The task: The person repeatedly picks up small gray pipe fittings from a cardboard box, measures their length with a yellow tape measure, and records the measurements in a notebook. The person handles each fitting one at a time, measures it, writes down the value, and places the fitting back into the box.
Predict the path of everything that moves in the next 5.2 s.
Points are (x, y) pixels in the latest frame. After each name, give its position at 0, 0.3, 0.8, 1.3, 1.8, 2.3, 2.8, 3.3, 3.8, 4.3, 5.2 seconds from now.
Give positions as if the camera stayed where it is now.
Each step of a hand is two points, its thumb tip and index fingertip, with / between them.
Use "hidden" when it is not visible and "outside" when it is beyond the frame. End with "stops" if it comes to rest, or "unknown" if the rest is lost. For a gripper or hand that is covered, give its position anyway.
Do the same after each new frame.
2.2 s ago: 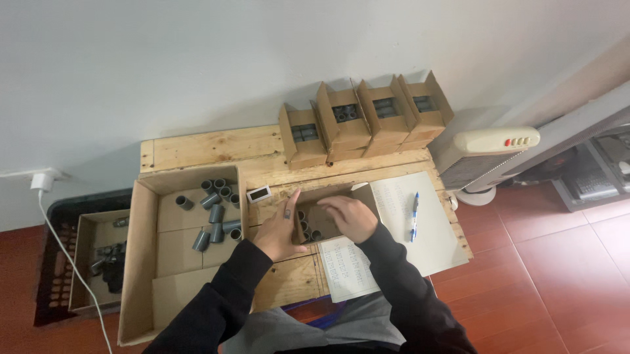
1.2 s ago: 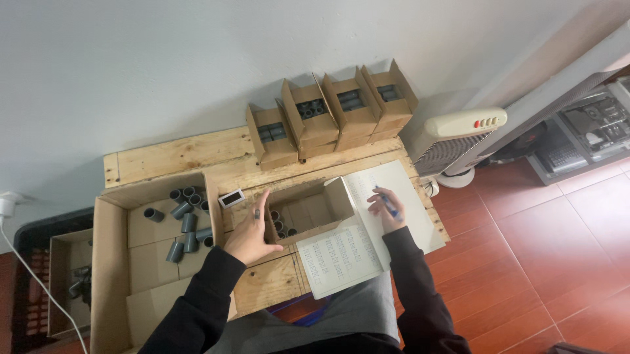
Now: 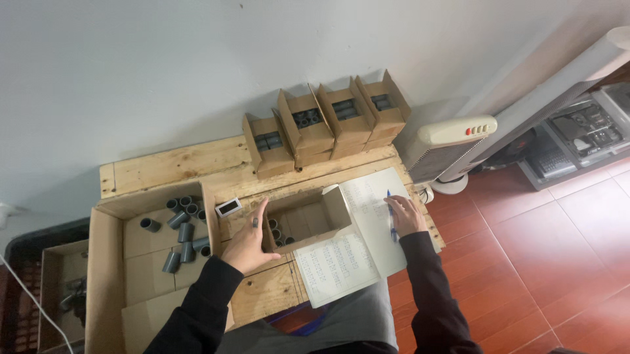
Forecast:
yellow and black tape measure: hidden hidden (244, 257) (244, 257) (244, 257) (251, 244) (240, 212) (268, 217) stops
gray pipe fitting: (171, 263) (171, 263) (173, 258) (175, 255) (242, 219) (289, 174) (288, 179) (287, 174) stops
left hand: (279, 260)/(268, 196) (277, 259)/(267, 197) (198, 244)/(173, 194) (182, 261)/(175, 243) (247, 224)/(235, 216) (266, 261)/(251, 245) (254, 218)/(232, 197) (278, 226)/(275, 198) (278, 228)/(274, 202) (277, 228)/(272, 195) (278, 229)/(270, 196)
right hand: (392, 206)/(385, 200) (401, 208)/(385, 199) (397, 200)/(375, 188) (320, 185)/(300, 180) (257, 225)/(248, 199) (281, 181)/(281, 166) (283, 186)/(282, 171) (282, 183)/(283, 166) (283, 185)/(283, 166) (281, 185)/(282, 166) (278, 174)/(278, 158)

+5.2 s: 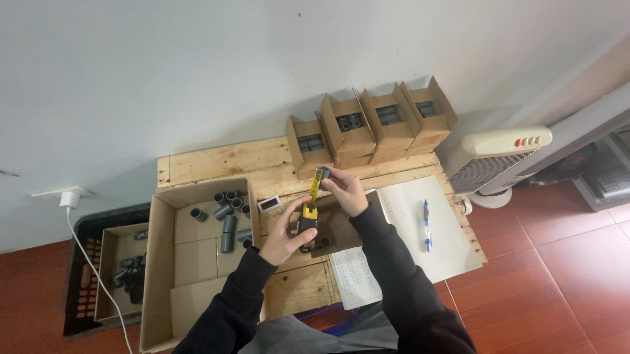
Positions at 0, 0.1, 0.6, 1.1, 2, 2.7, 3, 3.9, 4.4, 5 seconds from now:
right hand: (319, 178)/(319, 163) (319, 179)/(319, 164) (321, 179)/(321, 166) (320, 179)/(320, 166) (334, 170)/(324, 165) (334, 169)/(325, 170) (335, 169)/(326, 171) (325, 182)/(332, 166) stops

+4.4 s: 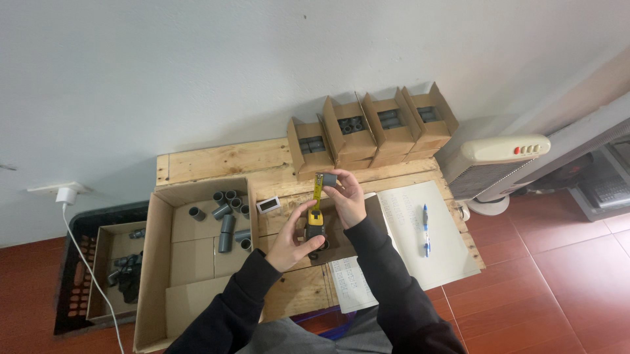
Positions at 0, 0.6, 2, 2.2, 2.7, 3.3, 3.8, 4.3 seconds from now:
blue and white pen: (425, 230) (425, 230) (425, 230) (425, 230) (425, 230) (433, 228) (439, 225) (418, 222)
yellow and black tape measure: (315, 227) (314, 228) (283, 243) hidden hidden hidden hidden hidden
gray pipe fitting: (328, 180) (327, 180) (331, 217) (328, 220) (317, 234) stops
left hand: (324, 237)/(314, 200) (324, 236)/(314, 199) (300, 259)/(284, 239) (314, 267)/(287, 228) (309, 266)/(291, 211) (310, 259)/(291, 211) (309, 261)/(290, 232) (311, 258)/(293, 209)
right hand: (323, 187)/(332, 171) (322, 187)/(331, 171) (323, 223)/(325, 217) (320, 227)/(325, 220) (332, 220)/(325, 219) (425, 223)/(423, 204) (422, 217)/(419, 208) (399, 220)/(399, 217)

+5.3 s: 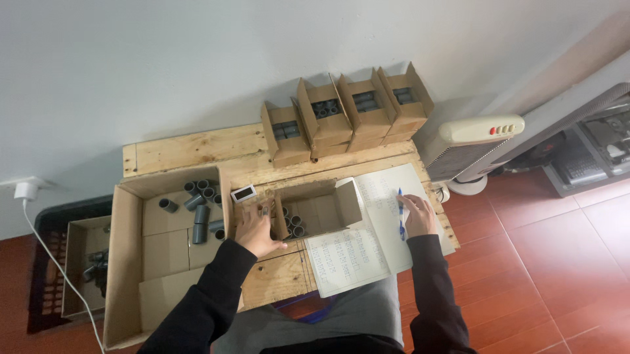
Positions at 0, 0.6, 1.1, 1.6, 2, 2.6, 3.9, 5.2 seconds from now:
yellow and black tape measure: hidden (258, 241) (258, 241) (258, 241) (258, 241) (262, 231) (286, 215) (284, 215)
gray pipe fitting: hidden (216, 293) (218, 288) (221, 228) (283, 198) (298, 169) stops
left hand: (289, 245)/(269, 196) (214, 244)/(213, 234) (203, 290)/(206, 289) (228, 237)/(220, 223) (278, 213)/(271, 190) (270, 247)/(266, 224) (296, 226)/(289, 188) (295, 226)/(287, 187)
right hand: (414, 206)/(398, 197) (419, 200)/(404, 187) (375, 189)/(363, 180) (324, 208)/(312, 200) (280, 204)/(278, 185) (293, 174)/(298, 161) (300, 176)/(301, 158) (298, 178)/(301, 161)

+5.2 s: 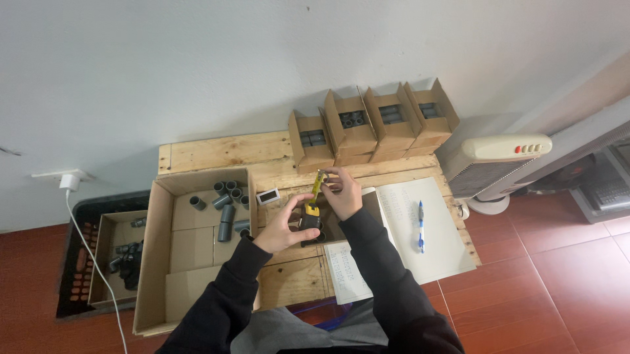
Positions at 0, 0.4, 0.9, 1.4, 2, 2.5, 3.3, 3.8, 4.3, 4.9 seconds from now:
right hand: (322, 186)/(326, 169) (319, 179)/(323, 164) (322, 178)/(321, 162) (323, 177)/(321, 162) (323, 178)/(322, 163) (335, 171)/(332, 156) (334, 175)/(328, 161) (335, 175)/(327, 162) (334, 175)/(328, 162) (327, 179)/(336, 162)

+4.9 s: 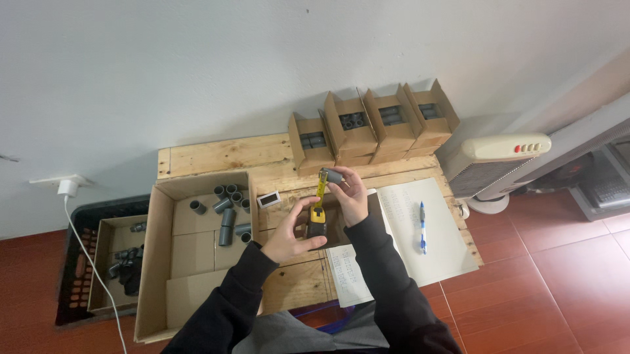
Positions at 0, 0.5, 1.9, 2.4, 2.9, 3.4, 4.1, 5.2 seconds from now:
blue and white pen: (422, 227) (422, 227) (422, 227) (422, 227) (422, 227) (422, 227) (424, 227) (419, 211)
yellow and black tape measure: (316, 223) (316, 223) (314, 225) (289, 227) (292, 245) stops
gray pipe fitting: (333, 176) (330, 178) (330, 179) (347, 183) (328, 208) (315, 218) stops
left hand: (327, 242)/(319, 200) (327, 242)/(318, 200) (324, 241)/(317, 199) (303, 243)/(290, 220) (297, 258)/(282, 242) (308, 265)/(283, 238) (309, 257)/(288, 239) (309, 257)/(288, 228)
right hand: (328, 183)/(336, 166) (325, 185)/(332, 168) (326, 185)/(333, 168) (355, 188)/(354, 171) (321, 213)/(324, 204) (323, 211)/(321, 209) (422, 216)/(417, 204) (397, 212)/(402, 219)

